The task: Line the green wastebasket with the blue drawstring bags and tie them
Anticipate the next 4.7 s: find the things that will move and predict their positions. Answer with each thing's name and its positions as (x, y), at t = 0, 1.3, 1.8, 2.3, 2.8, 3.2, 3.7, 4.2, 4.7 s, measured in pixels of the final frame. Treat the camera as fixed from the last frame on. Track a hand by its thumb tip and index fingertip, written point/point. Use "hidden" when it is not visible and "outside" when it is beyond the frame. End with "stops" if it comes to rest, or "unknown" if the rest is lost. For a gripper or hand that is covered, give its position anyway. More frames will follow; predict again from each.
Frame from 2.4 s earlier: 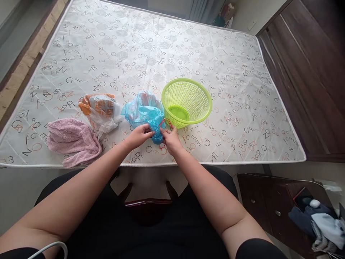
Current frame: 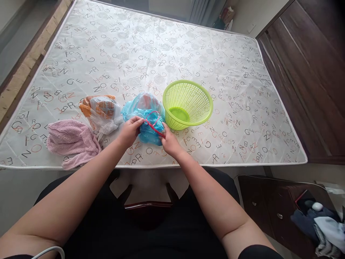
left hand: (145, 120)/(143, 124) (136, 123)/(132, 116) (142, 124)/(142, 119) (146, 118)/(148, 129) (144, 117)/(153, 124) (147, 119)/(154, 124) (129, 112)/(130, 115) (136, 120)/(134, 114) (151, 131)/(150, 128)

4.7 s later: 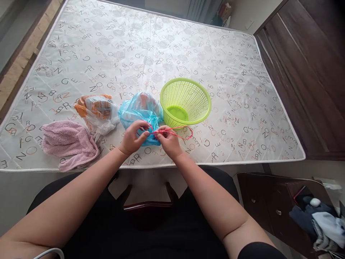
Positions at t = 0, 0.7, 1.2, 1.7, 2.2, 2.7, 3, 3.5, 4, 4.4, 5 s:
left hand: (149, 131)/(148, 127) (150, 129)/(152, 130) (155, 140)/(154, 144) (156, 137)/(153, 144) (157, 140)/(153, 147) (156, 140)/(151, 146) (156, 139)/(153, 145) (151, 131)/(149, 135) (153, 137)/(154, 136) (154, 136)/(153, 137) (153, 135)/(151, 138)
right hand: (156, 132)/(157, 134) (156, 131)/(158, 136) (158, 132)/(158, 134) (157, 132)/(157, 135) (160, 127)/(160, 133) (164, 126)/(167, 127) (164, 127)/(167, 126) (164, 127)/(164, 128) (153, 134)/(154, 136) (153, 134)/(154, 138) (151, 139)/(153, 142)

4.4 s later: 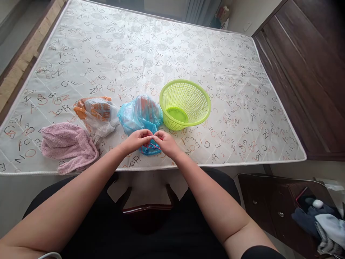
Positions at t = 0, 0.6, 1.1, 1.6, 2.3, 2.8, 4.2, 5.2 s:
left hand: (154, 137)/(152, 139) (153, 137)/(150, 140) (153, 139)/(151, 143) (153, 134)/(150, 138) (153, 135)/(151, 138) (152, 134)/(150, 137) (156, 141)/(154, 144) (139, 120)/(139, 120)
right hand: (152, 136)/(154, 139) (151, 141)/(152, 144) (151, 145)/(150, 146) (157, 130)/(159, 136) (154, 133)/(158, 134) (155, 132)/(158, 133) (157, 135)/(156, 135) (145, 145)/(147, 147)

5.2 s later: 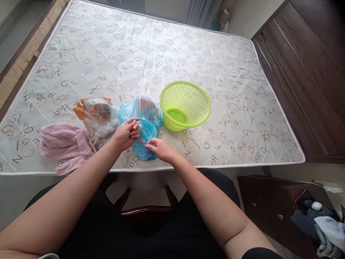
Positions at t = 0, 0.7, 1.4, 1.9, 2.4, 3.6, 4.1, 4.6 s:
blue drawstring bag: (143, 124) (143, 121) (141, 124) (144, 124) (141, 126) (141, 132) (137, 129) (142, 133)
left hand: (139, 121)/(139, 120) (146, 129)/(146, 129) (144, 134)/(140, 134) (134, 132)/(140, 127) unknown
right hand: (145, 146)/(147, 148) (146, 146)/(147, 150) (139, 165)/(141, 167) (151, 160)/(157, 164) (148, 146)/(144, 155) (160, 132)/(164, 132) (159, 130)/(160, 133) (167, 126)/(166, 127)

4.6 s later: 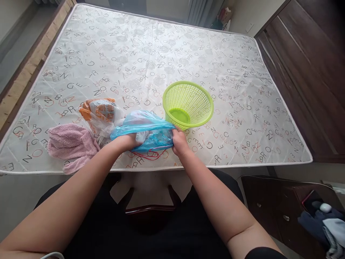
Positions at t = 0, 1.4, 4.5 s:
blue drawstring bag: (146, 133) (147, 136) outside
white and orange plastic bag: (100, 117) (100, 117) (80, 125)
clear bag with orange contents: (141, 127) (64, 108) (64, 108)
left hand: (144, 142)/(143, 131) (130, 122)/(129, 124) (115, 154)/(113, 149)
right hand: (170, 126)/(168, 127) (170, 135)/(174, 124) (110, 136)/(105, 131)

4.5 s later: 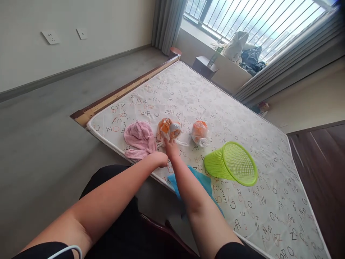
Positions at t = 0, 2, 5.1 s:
white and orange plastic bag: (168, 131) (181, 142) (165, 148)
crumpled black bag: (174, 129) (174, 151) (199, 129)
left hand: (169, 162)/(168, 157) (165, 120)/(168, 124) (165, 127)/(163, 125)
right hand: (168, 145)/(165, 138) (206, 136)/(206, 129) (204, 135)/(205, 129)

